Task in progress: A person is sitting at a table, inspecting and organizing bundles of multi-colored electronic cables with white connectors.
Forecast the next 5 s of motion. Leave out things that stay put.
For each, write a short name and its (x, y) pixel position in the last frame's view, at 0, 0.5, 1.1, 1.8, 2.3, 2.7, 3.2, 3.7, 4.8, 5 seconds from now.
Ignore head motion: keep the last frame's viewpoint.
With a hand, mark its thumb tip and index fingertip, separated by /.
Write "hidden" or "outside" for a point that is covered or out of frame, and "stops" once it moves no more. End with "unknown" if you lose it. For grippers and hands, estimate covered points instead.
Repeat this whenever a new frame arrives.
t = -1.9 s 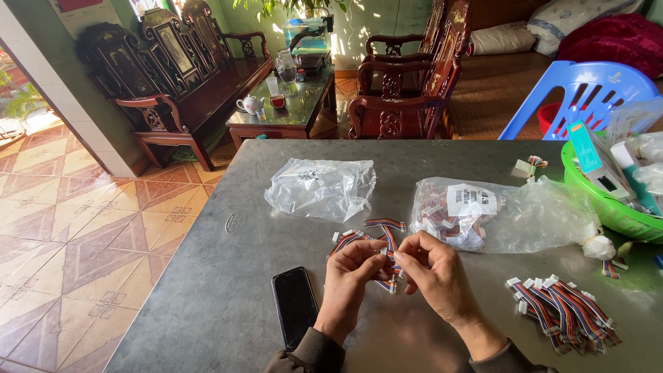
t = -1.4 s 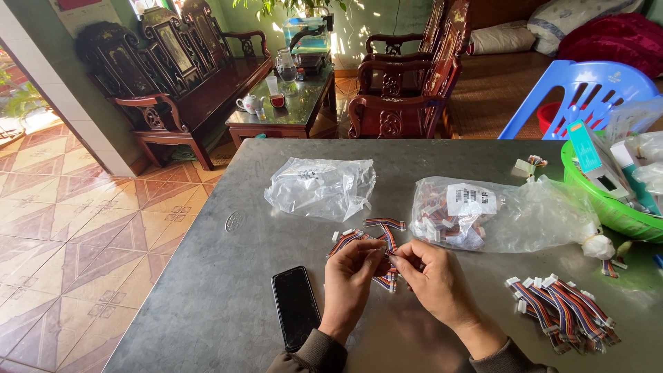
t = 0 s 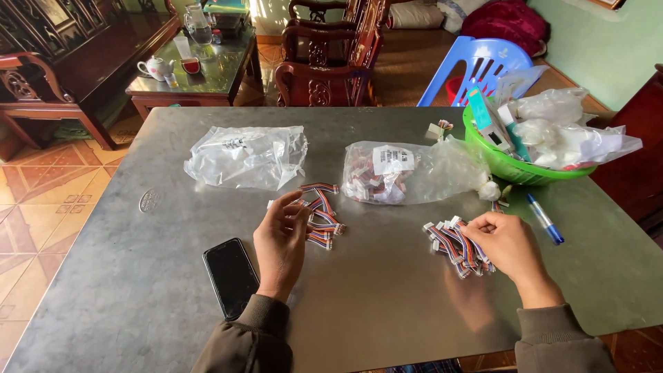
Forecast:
multicolored ribbon cable with loose wire ends: hidden hidden hidden (320, 213) (325, 206) (325, 202) (334, 207) (327, 207) stops
left hand: (305, 211)/(300, 192) (278, 209)/(288, 192) (277, 207)/(278, 191) (301, 212)/(303, 207) (301, 214)/(301, 207) (331, 224)/(321, 211) (334, 228)/(323, 226) (329, 220)/(333, 225) (332, 225)/(334, 232) (330, 221)/(331, 227)
right hand: (466, 233)/(468, 234) (352, 218)/(345, 215) (314, 242)/(318, 240) (323, 221)/(322, 218) (331, 210)/(328, 208) (326, 208)/(327, 204) (325, 206)/(327, 214) (323, 214)/(324, 219) (322, 213)/(336, 220) (323, 208)/(332, 217)

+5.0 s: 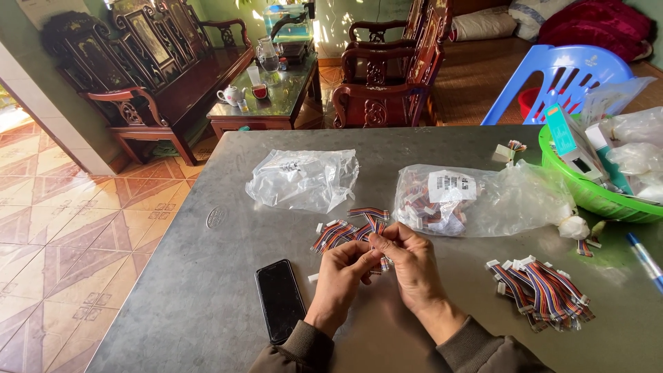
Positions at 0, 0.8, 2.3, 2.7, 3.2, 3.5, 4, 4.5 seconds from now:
multicolored ribbon cable with loose wire ends: (376, 237) (375, 238) (374, 235) (382, 237) (361, 226) (366, 232) (373, 238) (365, 232)
left hand: (379, 250)/(380, 257) (383, 253)/(387, 257) (376, 250)/(379, 259) (384, 258)/(382, 269) (363, 241)/(367, 248) (370, 243)/(372, 253) (374, 250)/(373, 263) (370, 244)/(370, 256)
right hand: (373, 236)/(382, 247) (376, 235)/(383, 240) (370, 246)/(370, 248) (380, 235)/(382, 235) (375, 236)/(370, 234) (371, 242)/(369, 242) (381, 232)/(383, 237) (372, 239)/(372, 242)

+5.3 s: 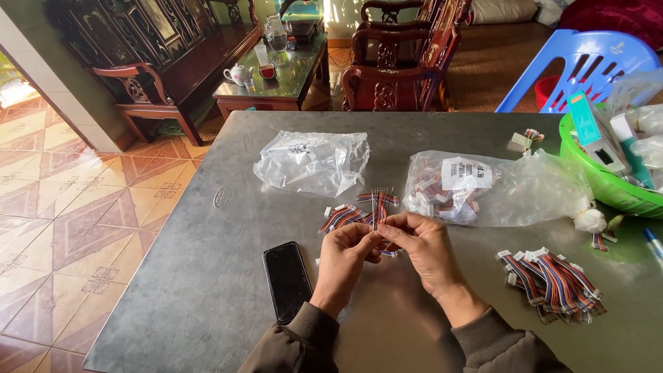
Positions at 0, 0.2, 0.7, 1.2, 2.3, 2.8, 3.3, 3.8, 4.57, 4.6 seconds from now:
multicolored ribbon cable with loose wire ends: (378, 218) (378, 219) (380, 221) (378, 221) (382, 222) (387, 222) (388, 221) (389, 221) (416, 215) (416, 216)
left hand: (383, 231)/(386, 235) (385, 231)/(387, 235) (384, 232)/(385, 243) (383, 233)/(382, 245) (383, 234)/(385, 243) (385, 235)/(391, 242) (384, 232)/(388, 242) (381, 230)/(386, 240) (373, 243)/(377, 239) (375, 243)/(378, 240)
right hand: (377, 226)/(379, 226) (379, 227)/(382, 229) (383, 227)/(383, 230) (383, 227)/(384, 234) (382, 228)/(383, 235) (398, 216)/(396, 215) (384, 228)/(386, 234) (385, 227)/(387, 233) (405, 211)/(406, 217) (404, 212)/(405, 219)

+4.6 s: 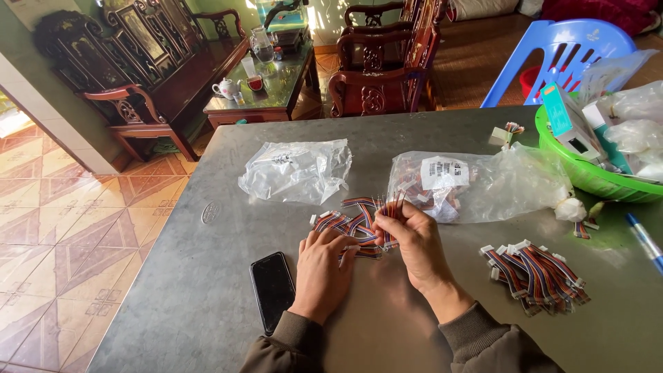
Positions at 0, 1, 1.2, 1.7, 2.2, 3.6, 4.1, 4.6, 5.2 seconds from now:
multicolored ribbon cable with loose wire ends: (391, 219) (390, 218) (383, 223) (379, 228) (377, 226) (377, 227) (377, 228) (369, 228) (371, 229)
small white connector housing: hidden (337, 225) (342, 224) (347, 227) (348, 228) (348, 229) stops
left hand: (356, 248)/(360, 245) (338, 225)/(342, 221) (340, 228)/(344, 218) (347, 234)/(347, 219) (350, 236)/(350, 216) (351, 235)/(351, 216) (350, 235)/(350, 217) (353, 238)/(351, 221) (350, 231)/(351, 226)
right hand: (378, 216)/(380, 223) (374, 224)/(377, 227) (372, 227)/(367, 225) (367, 233)/(367, 236) (363, 236)/(365, 237) (363, 232)/(364, 236) (361, 234)/(362, 236) (357, 237)/(358, 236) (357, 237)/(358, 237)

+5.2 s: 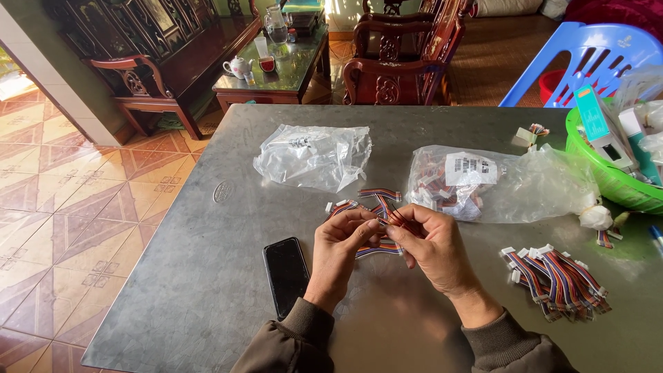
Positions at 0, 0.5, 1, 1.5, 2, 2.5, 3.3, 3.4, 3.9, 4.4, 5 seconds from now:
right hand: (385, 227)/(386, 228) (387, 223)/(390, 224) (396, 225)/(399, 227) (395, 229)/(401, 232) (397, 231)/(401, 233) (395, 228)/(399, 229) stops

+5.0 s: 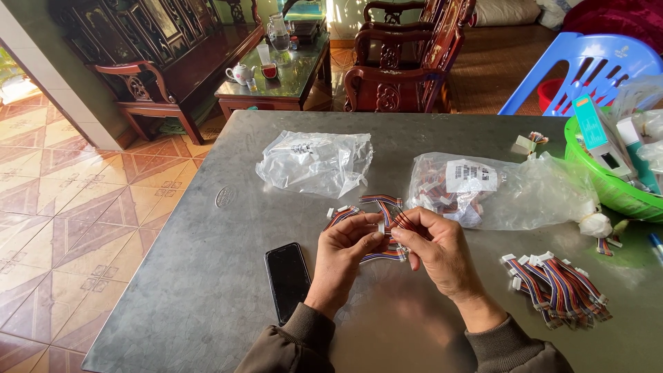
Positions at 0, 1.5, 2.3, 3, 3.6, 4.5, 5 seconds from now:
left hand: (384, 235)/(383, 217) (380, 231)/(379, 225) (379, 227)/(379, 233) (385, 237)/(385, 223) stops

